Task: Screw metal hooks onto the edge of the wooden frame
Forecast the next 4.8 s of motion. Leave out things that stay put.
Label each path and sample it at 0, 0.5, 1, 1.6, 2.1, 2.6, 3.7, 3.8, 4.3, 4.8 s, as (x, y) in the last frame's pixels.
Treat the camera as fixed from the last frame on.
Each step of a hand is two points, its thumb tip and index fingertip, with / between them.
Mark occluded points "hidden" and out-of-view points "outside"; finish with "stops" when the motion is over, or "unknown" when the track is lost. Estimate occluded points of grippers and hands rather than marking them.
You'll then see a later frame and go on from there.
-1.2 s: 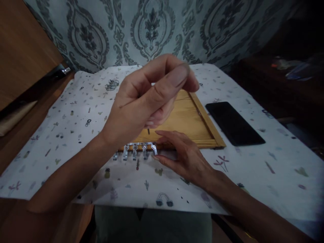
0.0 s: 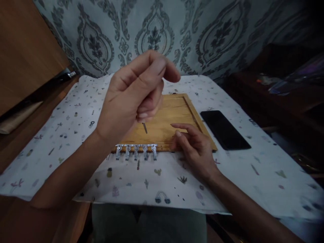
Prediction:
yellow and black screwdriver: (144, 126) (129, 115) (151, 125) (197, 138) (197, 144) (196, 142) (181, 130) (181, 126) (177, 127) (177, 126)
left hand: (187, 60)/(198, 85) (165, 46)/(179, 72) (198, 72)/(202, 98) (185, 166)/(181, 132) (184, 167)/(179, 134) (182, 161)/(181, 135) (183, 163)/(179, 130) stops
right hand: (200, 134)/(194, 128) (174, 129)/(171, 124) (174, 135)/(176, 132) (210, 135)/(208, 130) (208, 142)/(205, 135) (208, 141)/(205, 134) (210, 107)/(206, 126) (225, 97)/(207, 129) (218, 100)/(202, 132) (215, 101)/(201, 132)

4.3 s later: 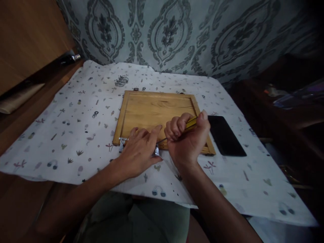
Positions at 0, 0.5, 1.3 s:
yellow and black screwdriver: (185, 126) (185, 125) (173, 129)
right hand: (234, 105)/(209, 134) (230, 106)/(209, 134) (196, 116)/(189, 111)

